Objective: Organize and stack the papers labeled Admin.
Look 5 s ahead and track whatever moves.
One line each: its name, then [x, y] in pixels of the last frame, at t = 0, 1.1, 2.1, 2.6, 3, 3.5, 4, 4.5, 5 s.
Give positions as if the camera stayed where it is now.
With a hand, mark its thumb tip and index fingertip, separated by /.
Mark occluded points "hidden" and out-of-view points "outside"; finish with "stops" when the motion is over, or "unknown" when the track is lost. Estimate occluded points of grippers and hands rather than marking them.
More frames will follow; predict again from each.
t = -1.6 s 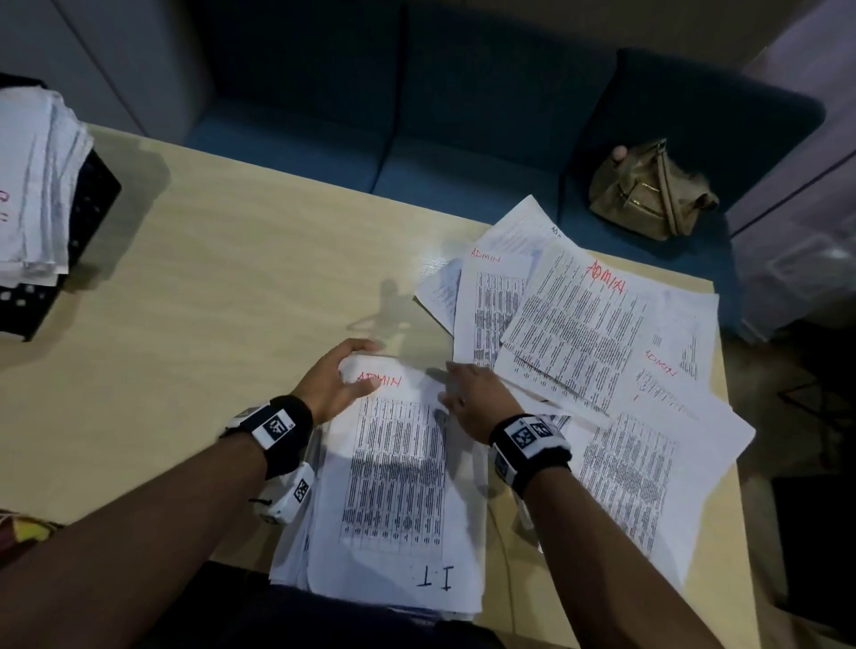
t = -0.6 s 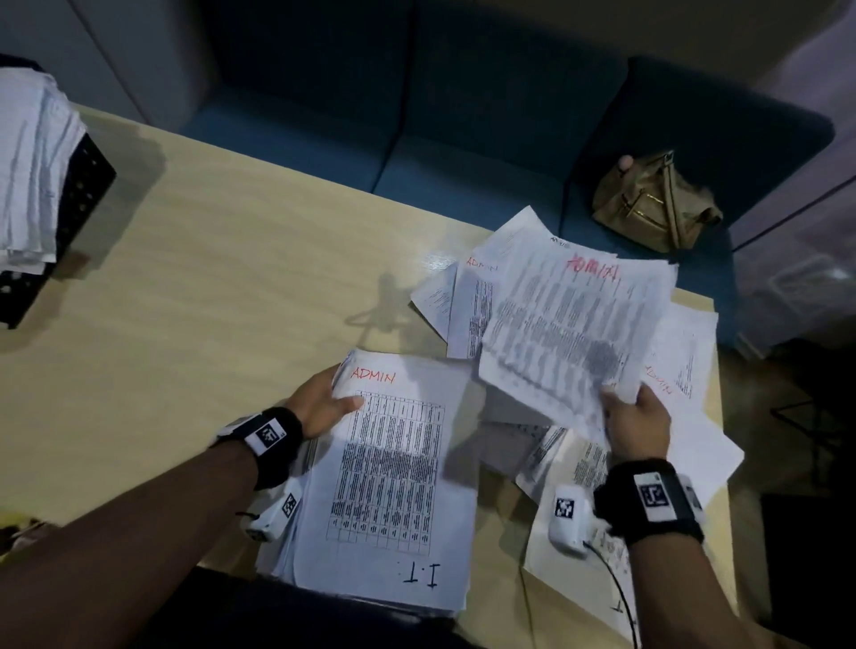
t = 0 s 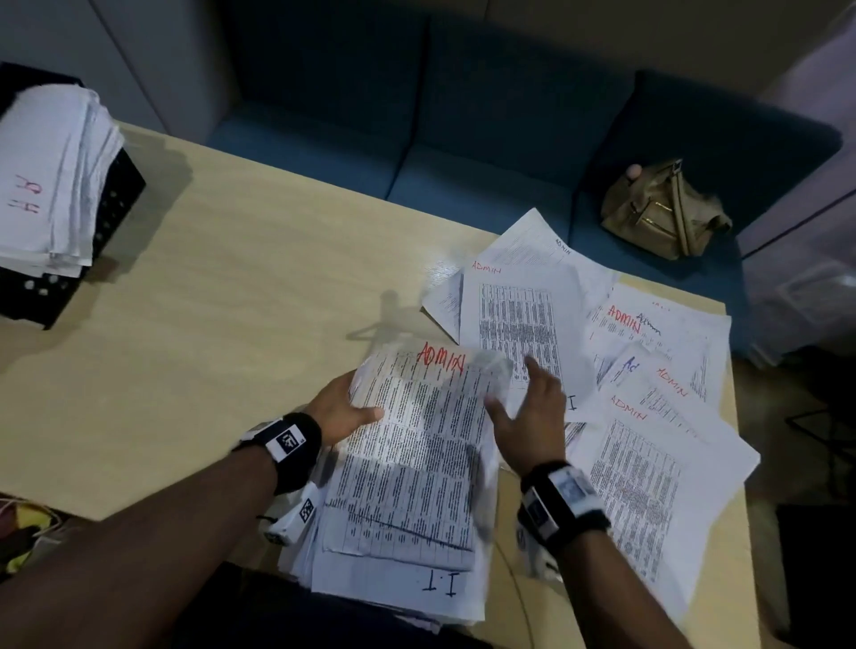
thick stack of Admin papers: [401, 508] [405, 486] [404, 484] [408, 503] [414, 479] [414, 464] [413, 472] stops
Admin sheets with dense text: [415, 452] [409, 470] [406, 471] hidden hidden hidden hidden hidden hidden
Admin/IT table sheets, fanned bunch: [519, 321] [524, 307] [577, 245] [420, 440] [424, 427] [434, 419] [448, 444] [449, 477] [449, 481]
left hand: [389, 409]/[383, 371] [387, 409]/[385, 377] [390, 404]/[383, 372] [371, 391]/[381, 374] [373, 358]/[373, 351] [390, 355]/[419, 325] [394, 381]/[391, 337] [396, 392]/[380, 350] [393, 393]/[376, 350]
right hand: [488, 392]/[530, 354] [580, 348]/[583, 353] [659, 288]/[683, 278] [501, 432]/[503, 424] [493, 449]/[491, 442] [471, 351]/[488, 313] [492, 368]/[505, 336] [657, 518]/[707, 527] [644, 514]/[696, 535]

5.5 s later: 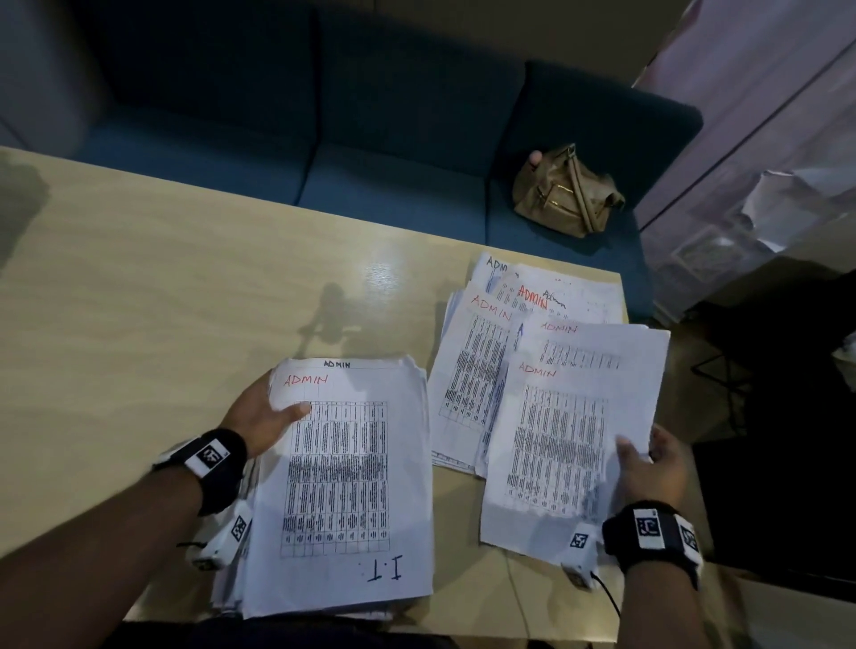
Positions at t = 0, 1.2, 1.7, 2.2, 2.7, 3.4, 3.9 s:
thick stack of Admin papers: [340, 484] [341, 497] [337, 505] [349, 491] [349, 485] [349, 488] [338, 498]
Admin/IT table sheets, skewed bunch: [564, 442] [321, 460] [316, 486] [341, 476] [341, 476] [339, 483] [320, 488]
Admin sheets with red and black headings: [502, 328] [502, 328] [502, 328] [516, 354] [521, 354] [612, 283] [430, 375]
left hand: [311, 406]/[290, 363] [313, 405]/[305, 368] [322, 408]/[317, 371] [310, 407]/[311, 381] [312, 404]/[309, 381] [313, 404]/[308, 381] [301, 386]/[305, 375]
right hand: [619, 440]/[639, 430] [414, 369]/[450, 332] [311, 402]/[320, 355] [527, 403]/[583, 405] [571, 384]/[588, 376] [687, 319]/[698, 299] [498, 395]/[512, 370]

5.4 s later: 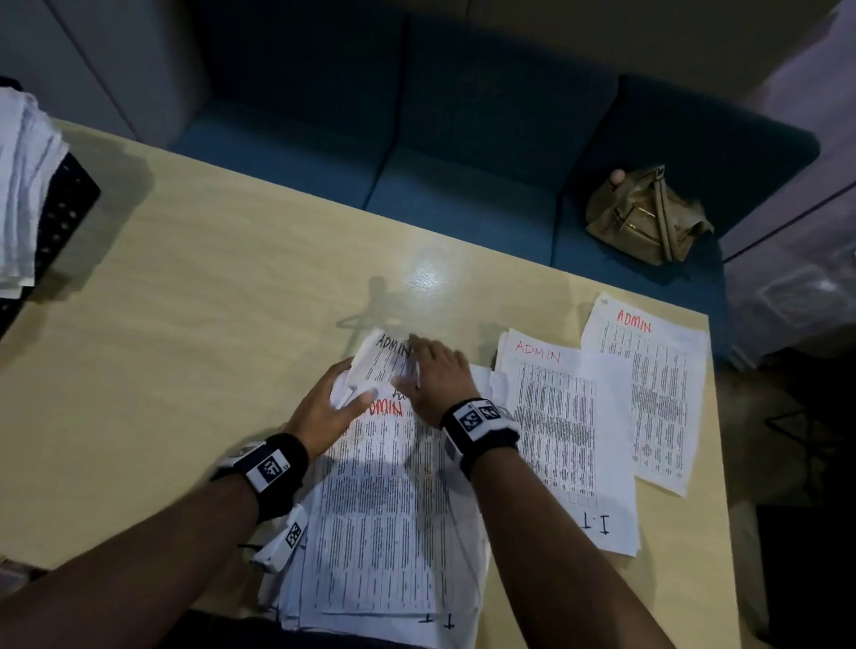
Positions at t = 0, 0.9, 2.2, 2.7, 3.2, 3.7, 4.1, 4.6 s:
Admin sheets with red and black headings: [385, 488] [389, 511] [396, 511] [401, 512] [401, 515] hidden hidden hidden
Admin/IT table sheets, thin bunch: [564, 439] [564, 439] [585, 440] [597, 444] [654, 403] [401, 509] [394, 539] [383, 534]
left hand: [377, 388]/[362, 361] [369, 387]/[360, 382] [372, 417]/[372, 381] [374, 416]/[372, 382] [374, 414]/[373, 382] [354, 370]/[368, 374] [376, 412]/[395, 367] [369, 420]/[361, 358]
right hand: [395, 376]/[410, 336] [478, 452]/[497, 431] [565, 401]/[591, 392] [611, 481]/[678, 484] [690, 431]/[694, 436] [473, 479]/[484, 466] [421, 397]/[439, 348] [504, 391]/[521, 364]

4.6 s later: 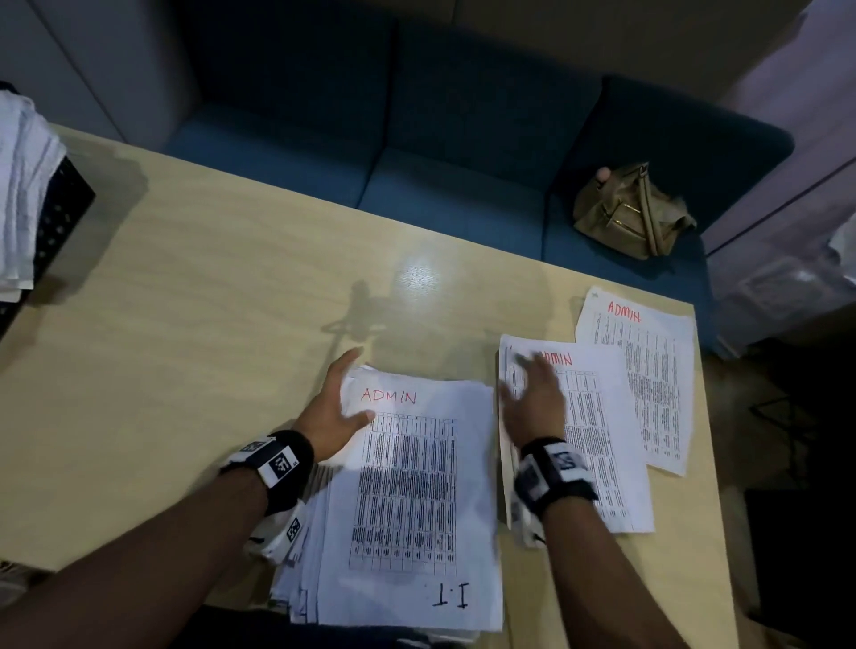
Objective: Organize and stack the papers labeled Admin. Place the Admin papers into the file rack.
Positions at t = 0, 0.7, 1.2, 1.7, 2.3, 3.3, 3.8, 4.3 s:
thick stack of Admin papers: [401, 500] [407, 500] [405, 499] [402, 501] [403, 508] [399, 521] [427, 435] [436, 339]
Admin table sheets with bold red heading: [582, 435] [576, 436] [598, 404] [545, 407] [419, 573] [422, 570] hidden hidden
single Admin sheet with red heading: [645, 377] [645, 377] [618, 353] [554, 353] hidden hidden hidden hidden
left hand: [372, 413]/[362, 353] [370, 412]/[358, 358] [367, 412]/[369, 365] [373, 401]/[368, 367] [367, 409]/[379, 368] [385, 421]/[376, 369] [408, 365]/[398, 336] [385, 347]/[376, 314]
right hand: [503, 381]/[518, 355] [613, 427]/[618, 434] [637, 419]/[660, 417] [585, 409]/[606, 389] [481, 422]/[498, 379] [471, 432]/[501, 409] [486, 376]/[512, 379] [464, 371]/[492, 352]

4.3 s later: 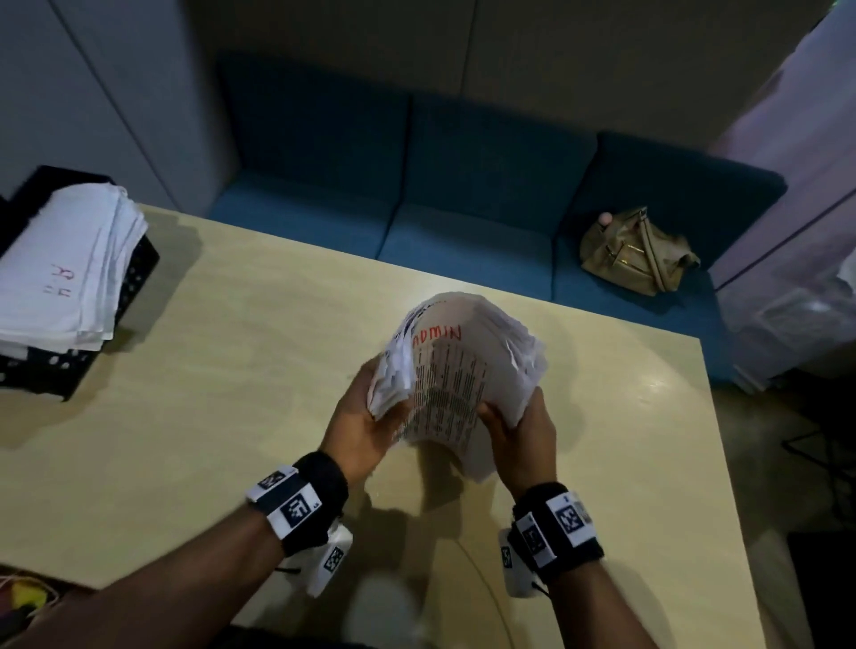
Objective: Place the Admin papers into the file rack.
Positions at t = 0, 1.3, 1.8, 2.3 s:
thick stack of Admin papers: [455, 375] outside outside outside
left hand: [412, 381]/[404, 354] outside outside outside
right hand: [480, 403]/[505, 386] [113, 303]/[148, 295] outside outside

